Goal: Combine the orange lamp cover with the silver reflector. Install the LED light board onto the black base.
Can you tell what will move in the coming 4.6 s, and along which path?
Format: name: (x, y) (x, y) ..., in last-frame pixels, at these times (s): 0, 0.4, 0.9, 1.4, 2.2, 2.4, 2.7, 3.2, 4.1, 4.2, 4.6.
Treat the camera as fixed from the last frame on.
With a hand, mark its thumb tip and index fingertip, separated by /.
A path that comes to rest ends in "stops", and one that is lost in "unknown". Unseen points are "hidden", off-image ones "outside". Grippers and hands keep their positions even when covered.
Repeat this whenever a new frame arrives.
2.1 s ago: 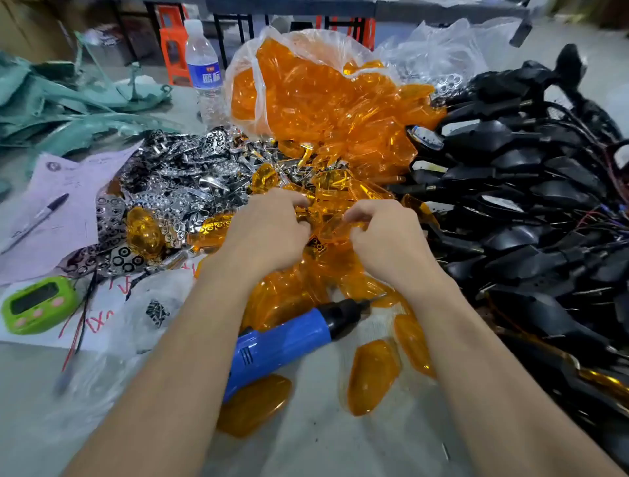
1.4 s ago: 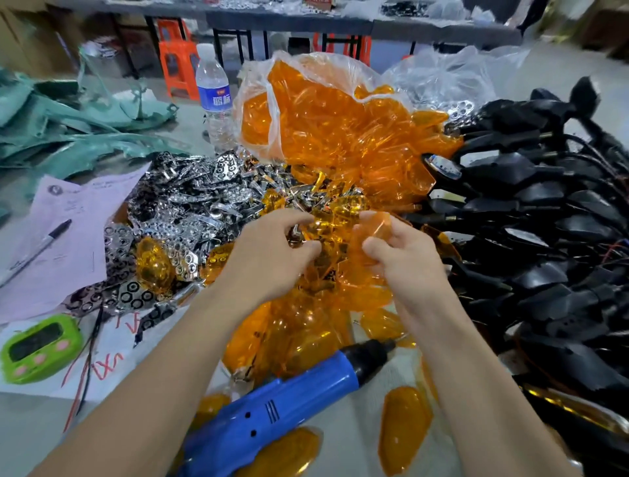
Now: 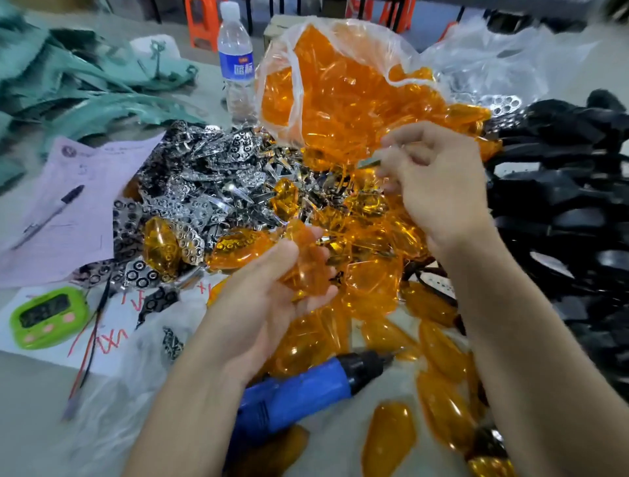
orange lamp cover: (320, 291) (348, 327) (389, 381) (377, 370) (419, 369) (419, 367) (406, 363) outside outside stops
narrow silver trim strip: (371, 162) (405, 349) (397, 356) (377, 347) (393, 341) (395, 342) (387, 339) outside outside stops
black lamp base with LED board and cable: (438, 285) (438, 285) (438, 285) (438, 285) (438, 285) (438, 285) (438, 285) (438, 285) (442, 286) (440, 287) (406, 244)
right hand: (391, 149)/(384, 143) (395, 372)/(422, 352) (393, 373)/(410, 341) (379, 362)/(385, 333) (395, 361)/(381, 322) (394, 348)/(395, 321) (381, 342)/(369, 330) outside (470, 319)/(453, 265) (462, 317)/(453, 261) (421, 291)/(416, 237)

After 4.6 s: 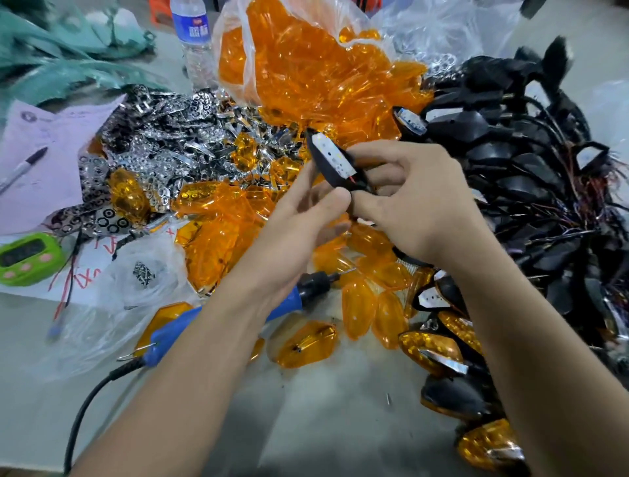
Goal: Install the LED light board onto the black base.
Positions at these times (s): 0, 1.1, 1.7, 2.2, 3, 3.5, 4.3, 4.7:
black lamp base with LED board and cable: (335, 161) (316, 234) (324, 225) (330, 230) (332, 235) (333, 243) (238, 229) (192, 215)
left hand: (342, 194)/(337, 157) (306, 230)/(327, 214) (328, 239)/(346, 231) (298, 212)/(356, 237) (337, 241)/(348, 254) (337, 252)/(349, 261) (245, 225)/(262, 247) (198, 214)/(222, 219)
right hand: (344, 194)/(340, 151) (321, 231)/(329, 174) (331, 225)/(320, 204) (334, 215)/(325, 203) (337, 200)/(316, 210) (340, 207)/(320, 216) (240, 179)/(231, 194) (229, 159)/(217, 167)

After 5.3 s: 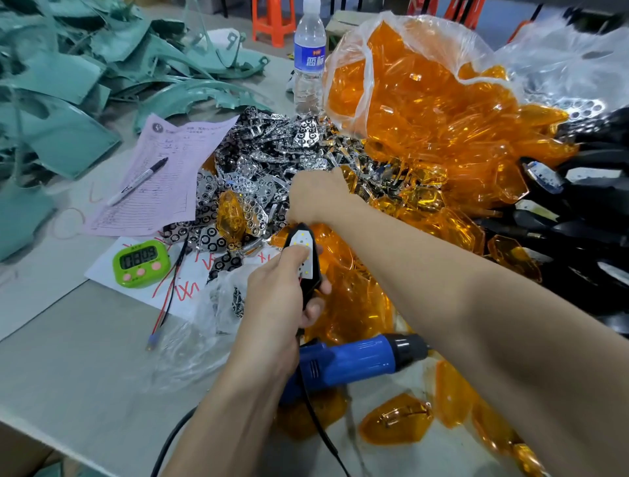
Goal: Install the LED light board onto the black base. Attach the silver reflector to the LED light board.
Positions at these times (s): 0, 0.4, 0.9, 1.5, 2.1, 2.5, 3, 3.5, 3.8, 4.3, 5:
black lamp base with LED board and cable: (303, 258) (311, 263) (376, 285) (411, 299) (419, 306) (427, 322) (422, 321) (420, 309) (403, 289) (404, 283) (408, 286)
silver multi-hole reflector: hidden (297, 180) (451, 306) (485, 316) (457, 323) (436, 317) (424, 312) (421, 301) (403, 281) (407, 278) (412, 283)
left hand: (301, 250)/(322, 257) (309, 255)/(330, 262) (378, 277)/(397, 298) (390, 273)/(429, 301) (396, 286)/(434, 298) (416, 287)/(443, 292) (437, 301)/(419, 281) (426, 297)/(453, 281) (406, 282)/(424, 272) (414, 297)/(418, 250) (419, 300)/(438, 252)
right hand: (294, 207)/(305, 211) (306, 188)/(313, 188) (459, 315)/(466, 319) (500, 334)/(489, 315) (470, 327)/(478, 321) (449, 309)/(454, 310) (433, 303)/(446, 311) (453, 306)/(453, 282) (398, 379)/(409, 329) (395, 387)/(388, 394) (403, 389)/(400, 406)

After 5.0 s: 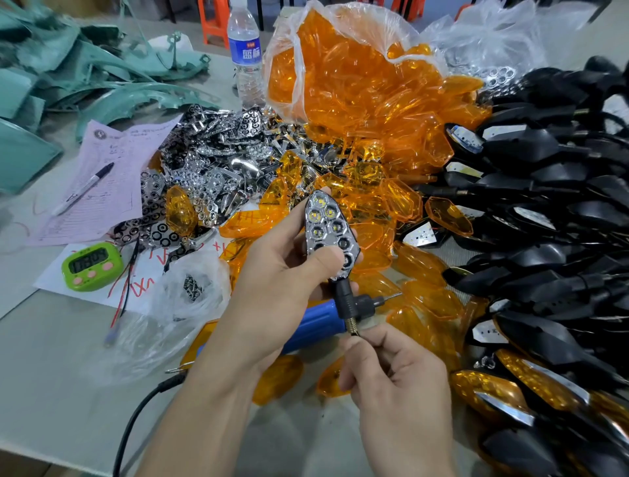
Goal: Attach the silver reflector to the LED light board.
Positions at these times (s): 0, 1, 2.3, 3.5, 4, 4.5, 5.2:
black lamp base with LED board and cable: (330, 239) (337, 249) (325, 239) (335, 236) (336, 248) (344, 248) (352, 263)
silver multi-hole reflector: (330, 234) (337, 241) (324, 232) (334, 230) (336, 241) (344, 238) (352, 256)
left hand: (341, 249)/(345, 201) (344, 262)/(348, 195) (339, 272)/(338, 212) (348, 270)/(351, 210) (340, 247)/(355, 215) (353, 245)/(369, 210) (355, 237)/(373, 216)
right hand: (342, 335)/(335, 347) (351, 253)/(343, 227) (341, 330)/(337, 353) (355, 327)/(338, 328) (377, 275)/(360, 238) (343, 208)/(330, 203) (353, 238)/(344, 212)

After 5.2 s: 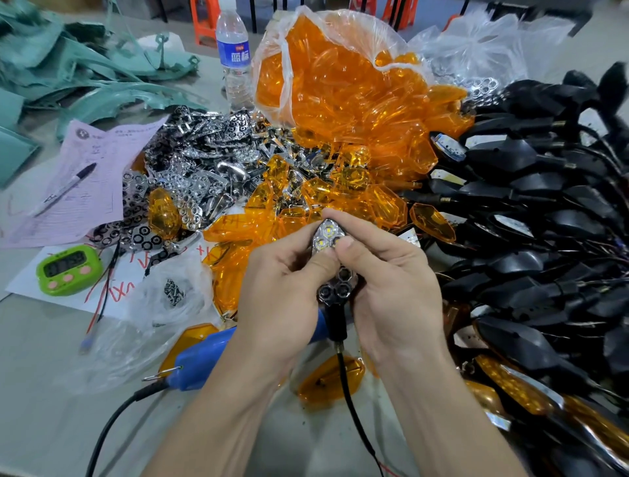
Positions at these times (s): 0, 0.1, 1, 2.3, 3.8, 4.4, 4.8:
black lamp base with LED board and cable: (333, 269) (331, 270) (329, 271) (341, 278) (333, 279) (304, 269) (296, 257)
silver multi-hole reflector: (333, 263) (331, 264) (327, 265) (339, 272) (332, 273) (304, 261) (295, 251)
left hand: (336, 244)/(354, 223) (335, 244)/(354, 232) (316, 239)/(336, 238) (339, 249)/(346, 224) (323, 263)/(348, 243) (298, 254)/(316, 238) (287, 242)/(304, 222)
right hand: (335, 244)/(326, 218) (333, 245)/(320, 218) (333, 282)/(336, 243) (336, 273)/(341, 242) (331, 243)/(327, 242) (316, 365)/(306, 351) (326, 359)/(315, 356)

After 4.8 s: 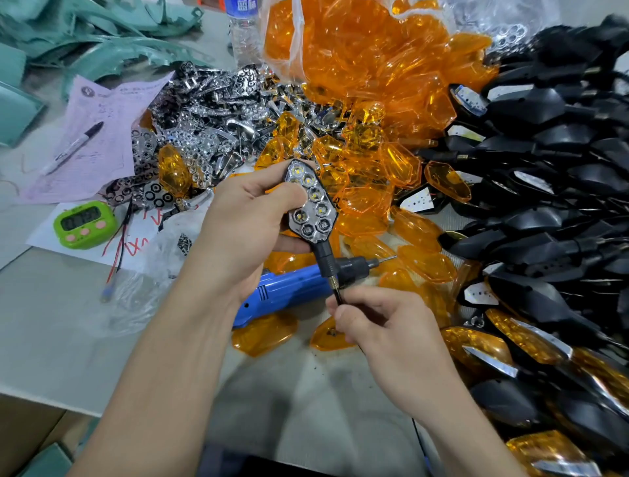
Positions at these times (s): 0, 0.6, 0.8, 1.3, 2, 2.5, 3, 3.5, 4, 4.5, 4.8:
black lamp base with LED board and cable: (310, 208) (306, 205) (307, 206) (315, 208) (322, 200) (322, 191) (312, 194) (319, 196) stops
silver multi-hole reflector: (309, 202) (305, 199) (307, 200) (314, 202) (321, 194) (322, 185) (312, 187) (319, 190) stops
left hand: (301, 192)/(319, 171) (298, 189)/(316, 166) (300, 189)/(321, 173) (306, 192)/(325, 166) (312, 184)/(327, 160) (311, 171)/(327, 162) (298, 176)/(311, 159) (306, 178)/(316, 160) (307, 182)/(320, 158) (310, 191)/(327, 170) (310, 190)/(325, 166)
right hand: (339, 308)/(328, 305) (338, 326)/(355, 348) (345, 344)/(357, 360) (336, 299)/(337, 314) (341, 291)/(336, 308) (339, 284)/(339, 305) (348, 286)/(345, 294) (342, 287)/(339, 306) (346, 291)/(345, 309) (340, 289)/(339, 316) (334, 291)/(329, 314)

